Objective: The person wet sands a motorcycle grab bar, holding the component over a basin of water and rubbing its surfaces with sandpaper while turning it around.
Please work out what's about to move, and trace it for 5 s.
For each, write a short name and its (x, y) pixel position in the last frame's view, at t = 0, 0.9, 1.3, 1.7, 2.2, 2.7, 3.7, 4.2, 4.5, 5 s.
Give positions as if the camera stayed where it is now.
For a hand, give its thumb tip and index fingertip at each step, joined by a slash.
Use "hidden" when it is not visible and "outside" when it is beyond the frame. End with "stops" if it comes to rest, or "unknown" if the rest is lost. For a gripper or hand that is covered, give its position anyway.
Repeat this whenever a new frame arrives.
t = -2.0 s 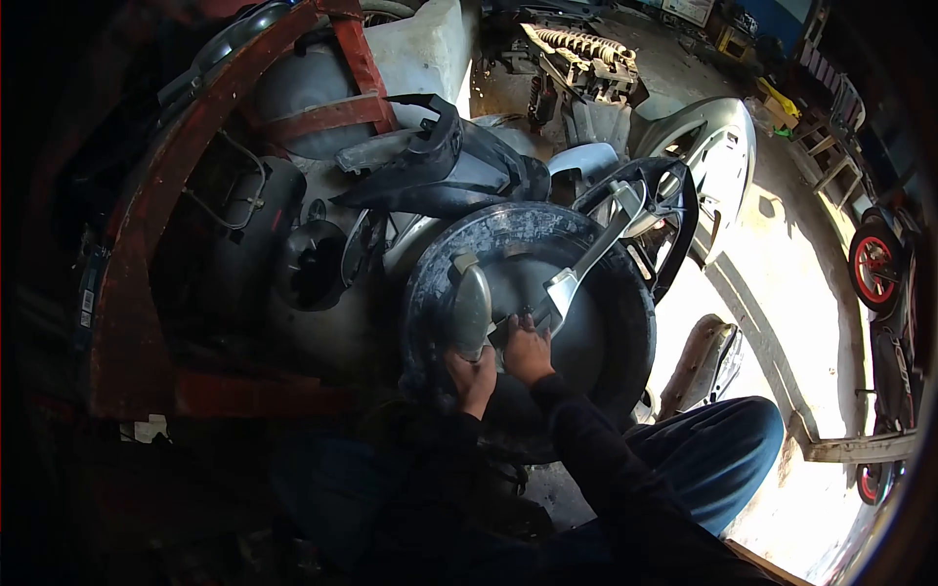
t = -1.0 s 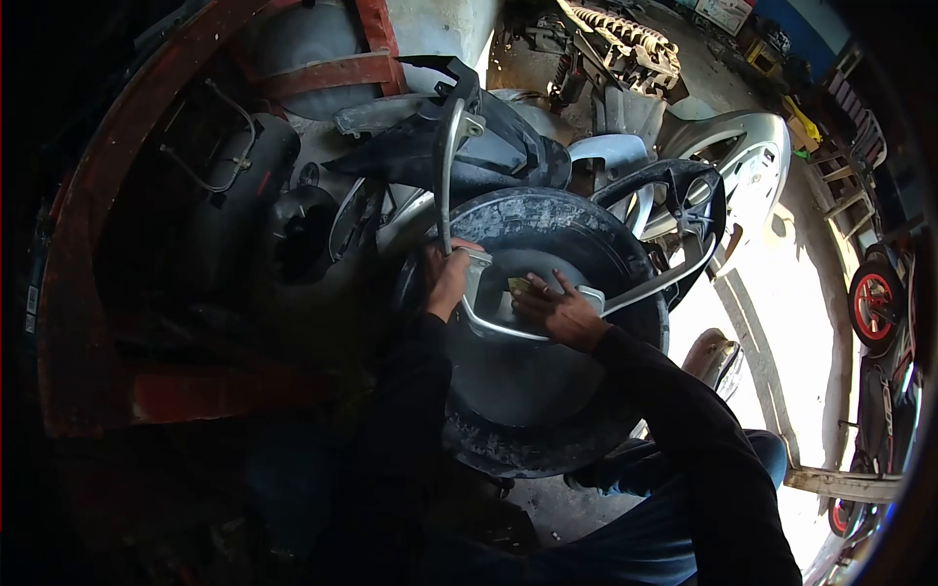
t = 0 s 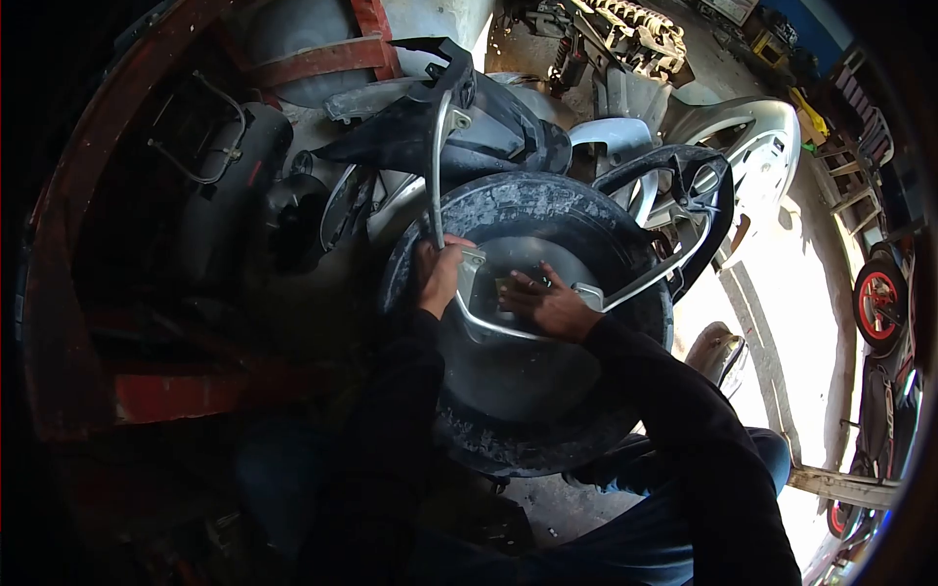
silver motorcycle grab bar: (507, 331) (504, 335) (503, 348) (501, 377) (517, 417) (494, 393) (504, 400) (509, 405) (512, 406) (498, 398)
small dark piece of sandpaper: (506, 289) (567, 292) (557, 366) (602, 358) (613, 376) (564, 335) (519, 358) (512, 366) (524, 372) (557, 337)
left hand: (457, 250)/(469, 248) (436, 269)/(442, 266) (434, 288)/(428, 283) (440, 299)/(438, 307) (476, 345)/(465, 350) (468, 330)/(463, 334) (502, 380)/(495, 353) (505, 371)/(497, 364) (512, 376)/(492, 372) (471, 363)/(467, 325)
right hand: (526, 313)/(503, 302) (580, 307)/(565, 291) (559, 368)/(562, 359) (602, 345)/(602, 342) (612, 402)/(611, 362) (558, 353)/(557, 329) (524, 382)/(521, 340) (524, 383)/(523, 353) (530, 369)/(529, 373) (576, 328)/(571, 319)

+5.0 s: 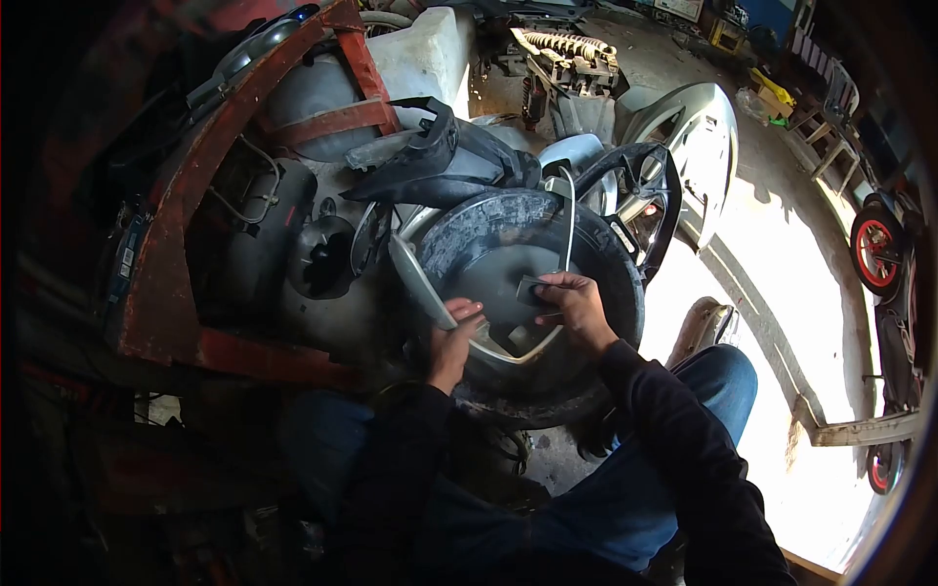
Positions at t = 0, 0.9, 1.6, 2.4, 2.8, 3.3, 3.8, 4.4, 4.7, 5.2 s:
silver motorcycle grab bar: (498, 355) (517, 343) (480, 324) (485, 270) (495, 269) (489, 269) (496, 272) stops
small dark piece of sandpaper: (531, 292) hidden (553, 249) (532, 209) (529, 221) (522, 238) (570, 202) (587, 192) (589, 184) (594, 184)
left hand: (474, 327)/(469, 300) (492, 332)/(475, 322) (443, 274)/(425, 255) (494, 305)/(467, 278) (497, 308)/(473, 279) (489, 307)/(466, 277) (488, 319)/(469, 285) stops
right hand: (542, 282)/(539, 278) (573, 333)/(576, 324) (559, 253)/(543, 238) (541, 236)/(522, 205) (538, 250)/(518, 219) (536, 277)/(513, 242) (583, 228)/(565, 198) (600, 220)/(582, 187) (604, 204)/(587, 177) (608, 204)/(592, 178)

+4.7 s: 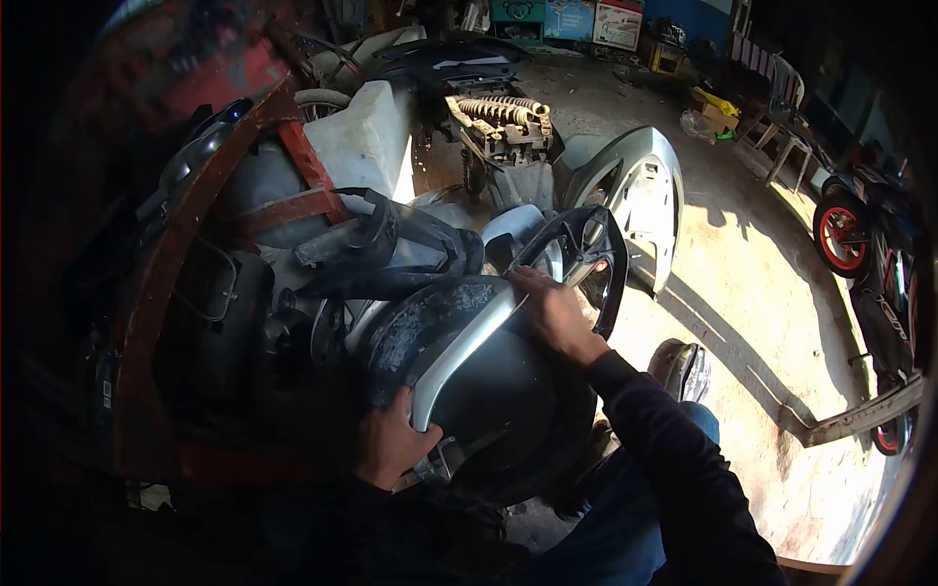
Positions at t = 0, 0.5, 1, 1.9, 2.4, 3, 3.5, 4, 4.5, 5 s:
small dark piece of sandpaper: (517, 281) (524, 277) (530, 279) (470, 326) (458, 335) (481, 341) (515, 308) (542, 285) stops
right hand: (534, 299)/(515, 274) (540, 296)/(521, 271) (546, 305)/(523, 278) (474, 353)/(458, 326) (461, 368)/(442, 341) (493, 366)/(472, 344) (516, 336)/(507, 307) (552, 300)/(536, 274) (559, 295)/(537, 274) (546, 308)/(534, 279)

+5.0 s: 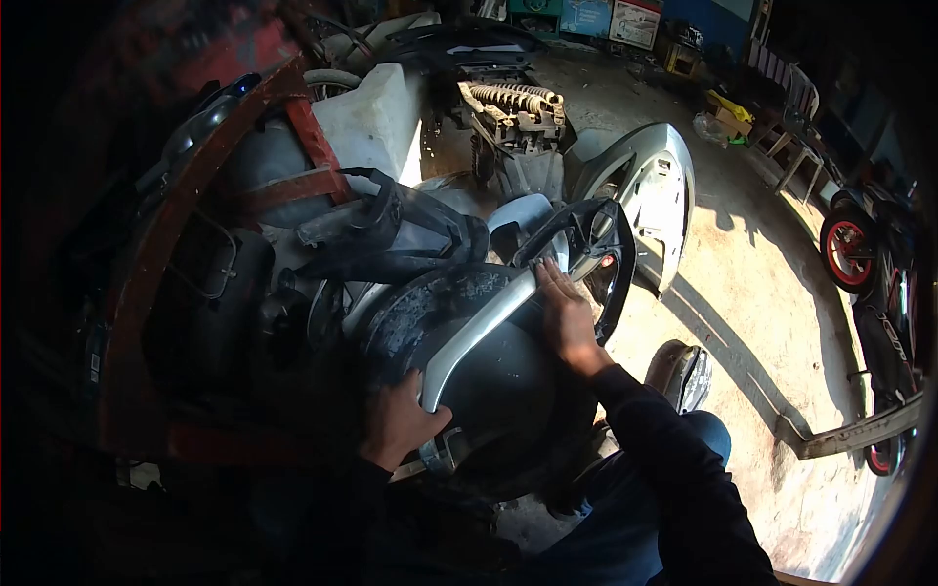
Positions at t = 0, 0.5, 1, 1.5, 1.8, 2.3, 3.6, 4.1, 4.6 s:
small dark piece of sandpaper: (545, 274) (529, 276) (517, 293) (523, 286) (534, 272) (530, 272) (469, 325) (432, 374) (454, 348)
right hand: (551, 299)/(541, 268) (532, 300)/(521, 273) (531, 315)/(507, 289) (539, 309)/(518, 284) (540, 294)/(526, 265) (543, 289)/(524, 262) (482, 356)/(460, 327) (449, 409)/(425, 382) (467, 380)/(442, 353)

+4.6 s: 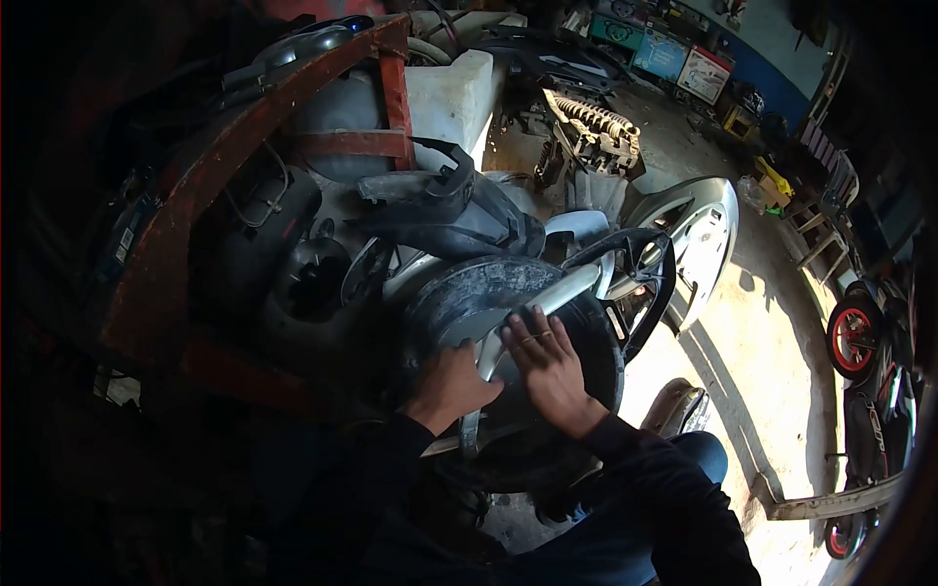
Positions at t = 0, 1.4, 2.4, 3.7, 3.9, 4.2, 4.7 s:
small dark piece of sandpaper: (525, 327) (531, 321) (562, 289) (536, 303) (508, 328) (556, 297) (592, 279)
right hand: (528, 360)/(512, 328) (529, 353)/(525, 316) (554, 319)/(550, 282) (531, 332)/(524, 297) (511, 361)/(498, 331) (557, 324)/(546, 298) (596, 299)/(588, 272)

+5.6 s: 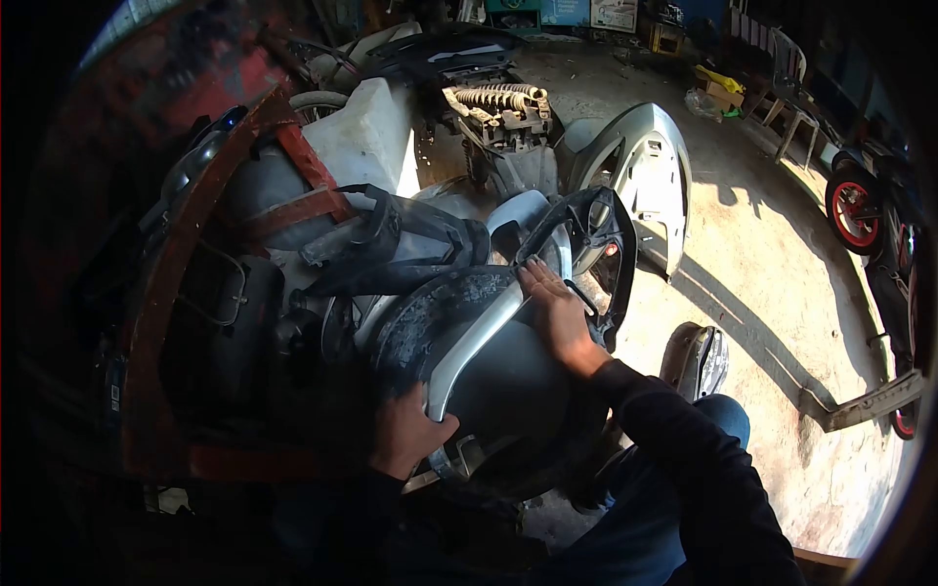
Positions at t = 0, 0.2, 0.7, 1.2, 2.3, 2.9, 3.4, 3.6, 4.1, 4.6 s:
small dark piece of sandpaper: (531, 275) (514, 297) (493, 330) (519, 288) (541, 325) (528, 342) (536, 334) (532, 345) (557, 278) (536, 286)
right hand: (541, 305)/(524, 273) (526, 326)/(505, 298) (512, 354)/(481, 333) (530, 312)/(513, 282) (552, 316)/(539, 262) (536, 346)/(510, 285) (555, 325)/(531, 275) (546, 339)/(521, 288) (574, 285)/(561, 265) (540, 308)/(525, 278)

